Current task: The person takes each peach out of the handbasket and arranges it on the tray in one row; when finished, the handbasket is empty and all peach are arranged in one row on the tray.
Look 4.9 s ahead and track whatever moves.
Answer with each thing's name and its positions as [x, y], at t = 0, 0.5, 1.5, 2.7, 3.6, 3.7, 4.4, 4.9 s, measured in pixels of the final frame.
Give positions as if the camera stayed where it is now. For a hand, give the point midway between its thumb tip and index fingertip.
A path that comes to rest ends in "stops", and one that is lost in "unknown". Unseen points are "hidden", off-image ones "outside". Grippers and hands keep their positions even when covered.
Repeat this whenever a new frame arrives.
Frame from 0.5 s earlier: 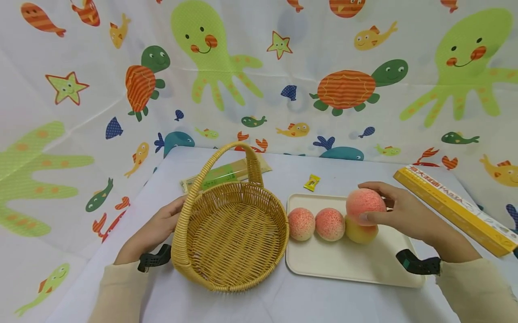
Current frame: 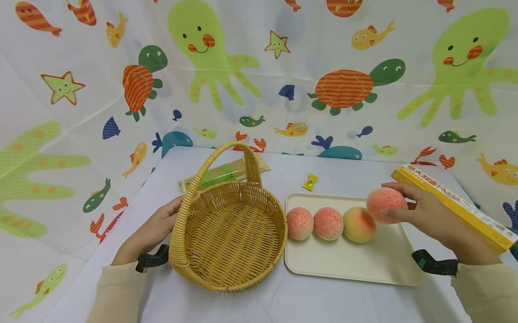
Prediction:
pink peach: [386, 205] [394, 212] [390, 223] [390, 225] stops
left hand: [189, 202] [189, 202] [189, 203] [189, 203] [190, 202] [190, 202] [189, 203] [179, 193]
right hand: [379, 197] [386, 204] [381, 217] [382, 220] [383, 222] [383, 222] [384, 217] [401, 209]

